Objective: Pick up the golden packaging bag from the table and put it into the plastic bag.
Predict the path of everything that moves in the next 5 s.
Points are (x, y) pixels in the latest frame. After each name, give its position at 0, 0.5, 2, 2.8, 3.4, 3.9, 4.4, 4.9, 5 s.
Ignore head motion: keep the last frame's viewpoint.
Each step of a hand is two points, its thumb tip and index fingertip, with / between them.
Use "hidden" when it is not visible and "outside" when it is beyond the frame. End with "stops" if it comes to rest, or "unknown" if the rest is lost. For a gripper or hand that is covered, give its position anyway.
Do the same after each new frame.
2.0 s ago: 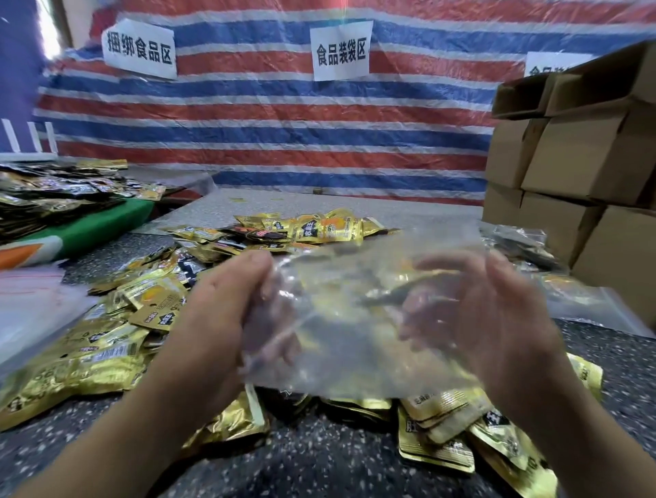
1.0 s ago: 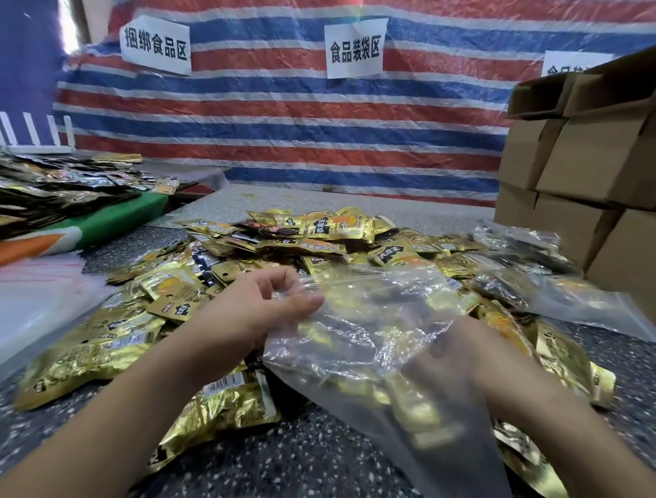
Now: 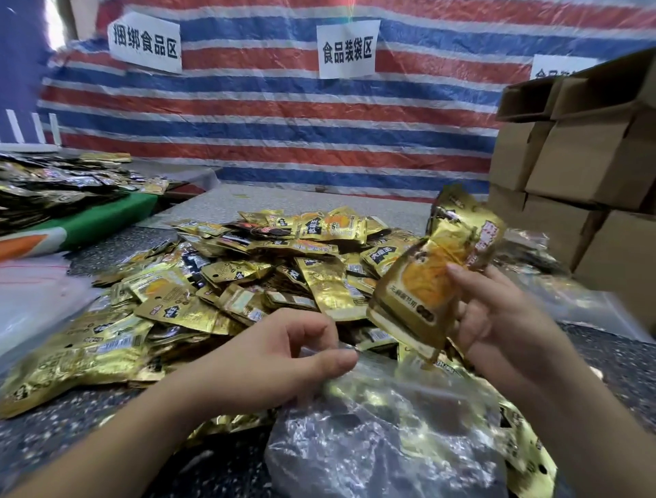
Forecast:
clear zip plastic bag: (387, 431) (376, 422) (370, 426) (369, 427) (361, 443) (382, 435) (359, 349) (354, 365) (353, 365)
large golden snack pack with red lettering: (436, 272) (418, 334) (399, 396) (375, 421) (344, 464) (355, 466) (362, 381) (354, 436) (356, 436)
left hand: (364, 352)/(329, 371) (347, 320)/(328, 334) (333, 296)/(327, 349) (340, 298)/(362, 324) (351, 321)/(374, 346) (366, 344)/(378, 379) (306, 279)/(334, 301) (292, 258)/(334, 284) (290, 255)/(332, 282)
right hand: (449, 273)/(430, 256) (423, 322)/(403, 299) (390, 324)/(394, 350) (365, 362)/(363, 367) (340, 378)/(344, 420) (360, 338)/(350, 363) (403, 304)/(390, 313) (420, 305)/(390, 309) (423, 303)/(390, 306)

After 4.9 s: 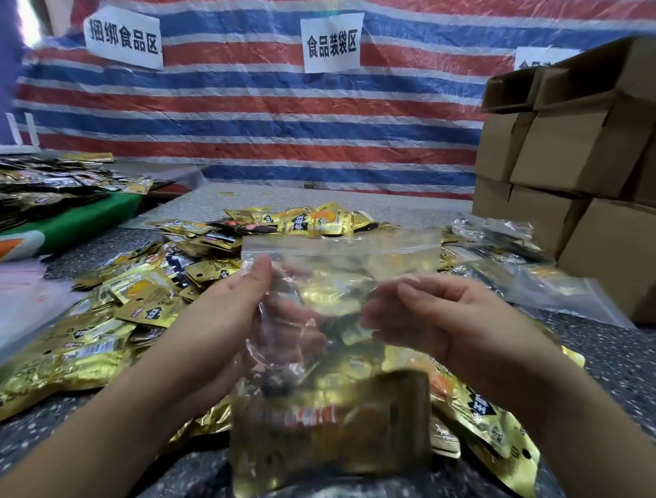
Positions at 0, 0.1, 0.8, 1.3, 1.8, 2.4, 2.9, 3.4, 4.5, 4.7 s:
clear zip plastic bag: (336, 359) (335, 359) (327, 368) (327, 378) (324, 376) (322, 385) (323, 388) (326, 394) (318, 370) (323, 369)
large golden snack pack with red lettering: (330, 431) (332, 431) (326, 431) (328, 434) (326, 438) (325, 439) (325, 441) (325, 448) (318, 433) (323, 436)
small golden snack pack: (379, 259) (379, 259) (379, 259) (374, 251) (388, 215) (349, 271) (334, 291) (319, 322) (288, 356) (297, 354)
left hand: (271, 255)/(315, 280) (269, 252)/(312, 278) (284, 272)/(304, 286) (287, 279)/(302, 304) (288, 277)/(301, 300) (296, 282)/(305, 303) (295, 277)/(322, 300) (309, 286)/(330, 312) (238, 243)/(277, 265) (249, 247)/(280, 268)
right hand: (400, 297)/(371, 303) (404, 295)/(371, 299) (427, 261)/(423, 262) (373, 253)/(407, 261) (385, 219)/(388, 208) (358, 285)/(357, 254) (355, 296)/(344, 273) (335, 321)/(321, 311) (345, 308)/(331, 309) (359, 286)/(343, 311)

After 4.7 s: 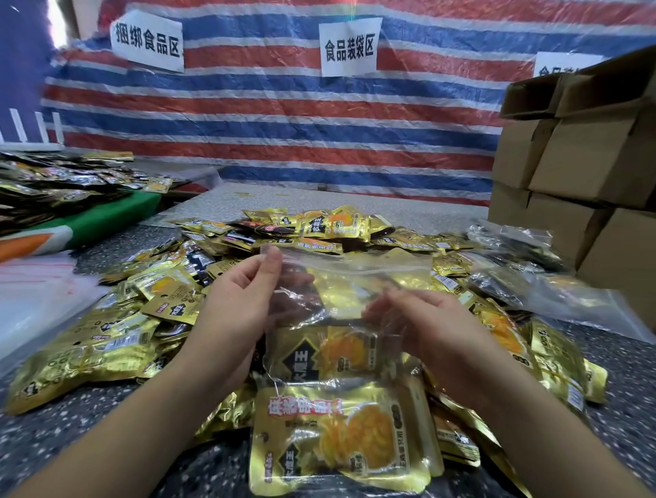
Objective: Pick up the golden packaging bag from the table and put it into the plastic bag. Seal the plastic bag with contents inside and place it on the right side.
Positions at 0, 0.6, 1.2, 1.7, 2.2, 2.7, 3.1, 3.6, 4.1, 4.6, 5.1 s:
clear zip plastic bag: (343, 370) (329, 372) (325, 361) (333, 367) (336, 367) (332, 373) (345, 379) (394, 381) (391, 384) (378, 391) (404, 355)
large golden snack pack with red lettering: (343, 435) (343, 437) (344, 433) (344, 433) (344, 434) (341, 438) (344, 439) (348, 440) (356, 447) (352, 451) (377, 402)
small golden snack pack: (326, 353) (328, 355) (332, 354) (328, 352) (329, 354) (327, 353) (328, 355) (333, 356) (344, 361) (341, 369) (408, 323)
left hand: (274, 248)/(302, 270) (276, 253)/(300, 269) (277, 254)/(292, 264) (277, 257)/(292, 267) (282, 258)/(295, 268) (281, 255)/(292, 268) (282, 258)/(293, 269) (287, 260)/(298, 271) (303, 270)/(318, 276) (304, 266)/(318, 268) (290, 251)/(315, 271)
right hand: (380, 289)/(363, 314) (351, 261)/(356, 225) (294, 256)/(305, 269) (286, 263)/(297, 273) (290, 262)/(301, 274) (305, 263)/(325, 277) (359, 273)/(373, 285) (407, 289)/(415, 300) (421, 298)/(426, 312) (323, 351)/(334, 322) (404, 294)/(402, 306)

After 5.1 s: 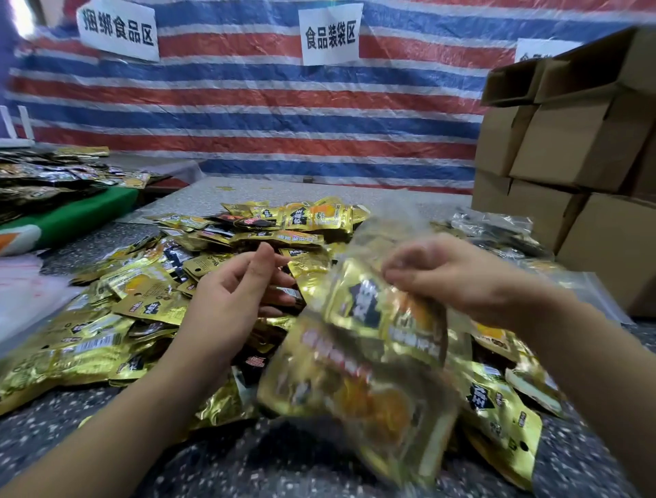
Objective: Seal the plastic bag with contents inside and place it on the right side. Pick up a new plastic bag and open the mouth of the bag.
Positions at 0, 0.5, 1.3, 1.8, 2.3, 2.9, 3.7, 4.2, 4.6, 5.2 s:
clear zip plastic bag: (369, 344) (519, 205) (528, 276) stops
large golden snack pack with red lettering: (359, 392) (473, 203) hidden hidden hidden hidden hidden hidden hidden hidden
small golden snack pack: (387, 311) (527, 195) hidden hidden hidden hidden hidden hidden hidden hidden
clear zip bag with red strip: hidden hidden hidden hidden hidden hidden outside (258, 273) (360, 297) (360, 290)
left hand: (264, 242)/(293, 262) (274, 248)/(302, 265) (298, 271)/(316, 276) (299, 275)/(316, 282) (255, 249)/(274, 259) (70, 271)/(31, 248) outside/(9, 301) (329, 281)/(349, 254) (375, 343)/(396, 309) (271, 254)/(255, 225)
right hand: (384, 282)/(382, 294) (530, 200)/(522, 194) (460, 263)/(469, 252) (426, 240)/(426, 262) (327, 334)/(332, 297) (332, 337)/(330, 306) (331, 341)/(328, 315) (374, 282)/(353, 303) (386, 289)/(373, 305) (422, 254)/(394, 261)

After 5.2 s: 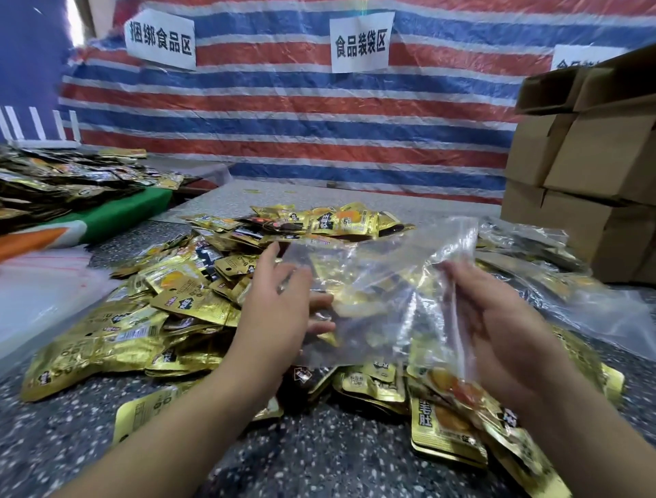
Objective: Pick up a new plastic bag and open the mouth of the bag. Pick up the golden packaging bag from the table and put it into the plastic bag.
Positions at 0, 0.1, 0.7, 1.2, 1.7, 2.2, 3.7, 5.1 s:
clear zip bag with red strip: (387, 298) (400, 298) (393, 315) (396, 320) (389, 326) (398, 332) (405, 347) (399, 402)
golden snack pack with barcode: (345, 280) (345, 280) (345, 280) (345, 280) (345, 280) (345, 280) hidden (344, 262)
left hand: (301, 258)/(286, 230) (309, 259)/(314, 247) (405, 334)/(378, 347) (409, 353)/(362, 358) (406, 359)/(395, 380) (372, 309)/(369, 347) (311, 244)/(321, 295) (335, 292)/(315, 334)
right hand: (453, 266)/(423, 270) (460, 262)/(434, 261) (390, 315)/(372, 317) (373, 329)/(368, 337) (394, 353)/(395, 350) (393, 315)/(387, 323) (449, 269)/(427, 296) (325, 285)/(357, 280)

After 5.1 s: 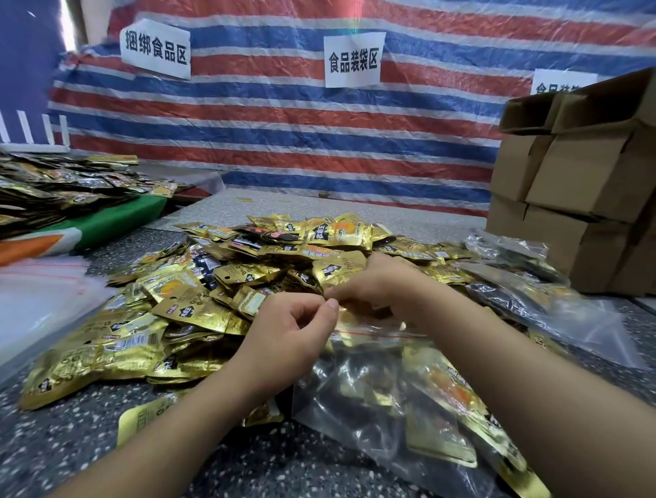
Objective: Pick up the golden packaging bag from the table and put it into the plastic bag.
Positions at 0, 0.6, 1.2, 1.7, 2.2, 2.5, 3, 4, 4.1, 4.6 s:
clear zip bag with red strip: (395, 406) (407, 413) (395, 419) (395, 399) (387, 425) (381, 417) (386, 420) (379, 354) (384, 358) (368, 377)
golden snack pack with barcode: (341, 272) (462, 272) (418, 316) (417, 322) (399, 376) (397, 349) (399, 374) (377, 394) (383, 404) (355, 429)
left hand: (335, 301)/(314, 341) (352, 320)/(334, 356) (355, 322)/(339, 354) (347, 294)/(359, 298) (343, 290)/(362, 313) (337, 278)/(356, 316) (358, 314)/(365, 351) (311, 251)/(350, 257) (312, 250)/(350, 262) (323, 281)/(340, 300)
right hand: (322, 293)/(352, 289) (484, 252)/(461, 238) (422, 314)/(409, 283) (423, 319)/(403, 291) (393, 367)/(371, 350) (393, 342)/(376, 325) (392, 372)/(370, 356) (446, 297)/(433, 310) (450, 291)/(439, 307) (455, 283)/(446, 309)

